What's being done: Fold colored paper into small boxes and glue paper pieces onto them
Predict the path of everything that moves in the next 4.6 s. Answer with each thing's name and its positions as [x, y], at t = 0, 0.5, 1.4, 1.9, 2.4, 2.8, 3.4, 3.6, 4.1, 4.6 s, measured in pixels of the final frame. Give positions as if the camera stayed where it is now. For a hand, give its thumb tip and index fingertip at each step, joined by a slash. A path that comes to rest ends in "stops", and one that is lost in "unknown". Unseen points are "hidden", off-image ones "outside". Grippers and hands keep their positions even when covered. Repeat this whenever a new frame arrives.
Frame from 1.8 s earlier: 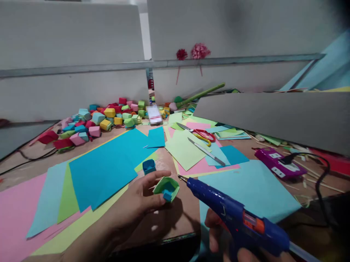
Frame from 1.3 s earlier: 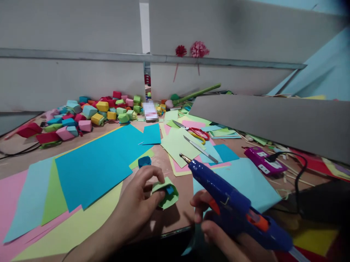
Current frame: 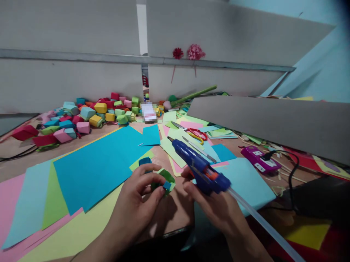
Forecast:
blue hot glue gun: [198, 166] [211, 207] [203, 217] [201, 221] [207, 217] [241, 192] [238, 159] stops
green folded paper box: [165, 180] [152, 171] [156, 180] [159, 188] [158, 184] [157, 186] [160, 181] [166, 186] [149, 177] [152, 163]
left hand: [164, 185]/[169, 188] [151, 176]/[157, 179] [158, 182]/[160, 186] [164, 188]/[159, 189] [160, 186]/[161, 191] [159, 187]/[159, 192] [161, 184]/[161, 184] [170, 190]/[169, 187] [153, 181]/[154, 180] [139, 181]/[136, 149]
right hand: [185, 183]/[185, 177] [186, 206]/[196, 214] [192, 210]/[201, 224] [200, 214]/[208, 223] [204, 210]/[211, 225] [213, 182]/[216, 185] [205, 192]/[200, 183] [179, 197]/[174, 191] [159, 182]/[155, 180] [160, 160]/[157, 162]

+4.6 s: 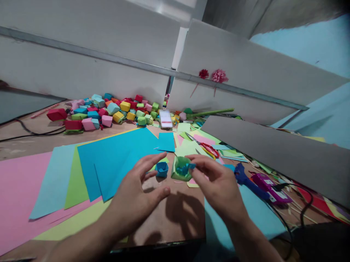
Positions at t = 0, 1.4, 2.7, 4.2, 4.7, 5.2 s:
green folded paper box: [182, 169] hidden [170, 166] [174, 162] [170, 162] [171, 162]
teal folded paper box: [161, 170] [168, 166] [166, 170] [166, 160] [165, 158] [170, 159]
left hand: [170, 183]/[167, 153] [169, 163]/[170, 158] [168, 165]/[167, 156] [167, 157]/[163, 153] [168, 160]/[165, 155] [168, 169]/[173, 161]
right hand: [190, 168]/[187, 169] [174, 167]/[166, 168] [170, 172]/[169, 173] [173, 170]/[170, 149] [167, 171]/[165, 152] [170, 169]/[166, 158]

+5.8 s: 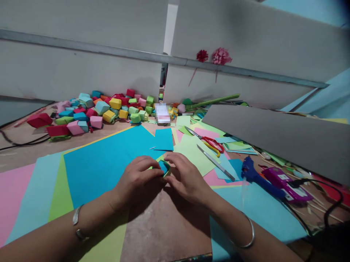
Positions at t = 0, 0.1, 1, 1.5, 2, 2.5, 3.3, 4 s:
green folded paper box: [165, 169] [165, 170] [166, 170] [164, 167] [126, 128] [115, 128] stops
teal folded paper box: [164, 167] [164, 169] [164, 167] [163, 164] [125, 123] [114, 124] stops
left hand: [165, 178]/[166, 175] [164, 179]/[165, 176] [168, 178]/[165, 175] [165, 177]/[166, 175] [129, 124]/[128, 116] [118, 125]/[118, 119] [115, 129]/[115, 123] [110, 121]/[108, 114]
right hand: [168, 177]/[162, 161] [165, 178]/[162, 168] [163, 177]/[163, 168] [165, 176]/[162, 158] [173, 164]/[169, 154] [171, 167]/[165, 163] [168, 170]/[163, 170] [168, 170]/[163, 170]

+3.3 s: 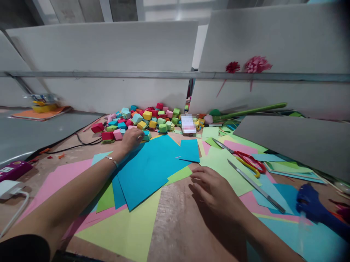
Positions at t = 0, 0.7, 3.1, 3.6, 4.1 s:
small teal paper rectangle: [189, 150] [189, 150] hidden hidden [153, 183]
left hand: [146, 137]/[146, 132] [143, 130]/[142, 124] unknown
right hand: [195, 181]/[189, 181] [194, 181]/[189, 181] outside/[257, 255] [311, 217]/[301, 215] [253, 200]/[252, 196]

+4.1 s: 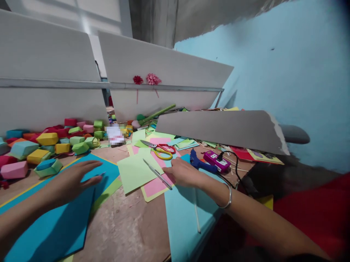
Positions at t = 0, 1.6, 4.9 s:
silver utility knife: [157, 174] [129, 185] [125, 193]
pale green paper sheet: [138, 170] [116, 172] [110, 185]
light blue paper strip: hidden [172, 144] [79, 197]
left hand: [103, 176]/[106, 167] [140, 183]/[153, 170] [84, 175]/[84, 169]
right hand: [169, 176]/[169, 174] [177, 148]/[176, 144] [155, 152]/[155, 147]

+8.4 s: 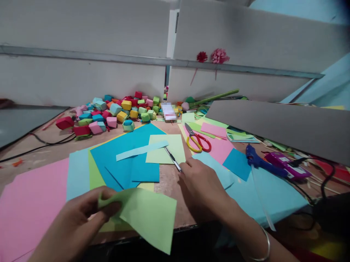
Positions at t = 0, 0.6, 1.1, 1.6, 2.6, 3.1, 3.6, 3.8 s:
silver utility knife: [173, 159] [189, 186] [187, 198] [186, 210] [187, 217] [180, 227] [201, 198] [214, 169]
green paper rectangle: [145, 213] [146, 201] [151, 197] [153, 189] [151, 189] [152, 191] [152, 194] [153, 197]
left hand: [118, 206]/[119, 214] [123, 189]/[122, 194] [129, 182]/[131, 172] [160, 216]/[165, 213] [162, 221]/[167, 217] [161, 233]/[169, 219] [150, 203]/[162, 198] [141, 189]/[150, 173]
right hand: [186, 175]/[184, 177] [216, 185]/[205, 182] unknown

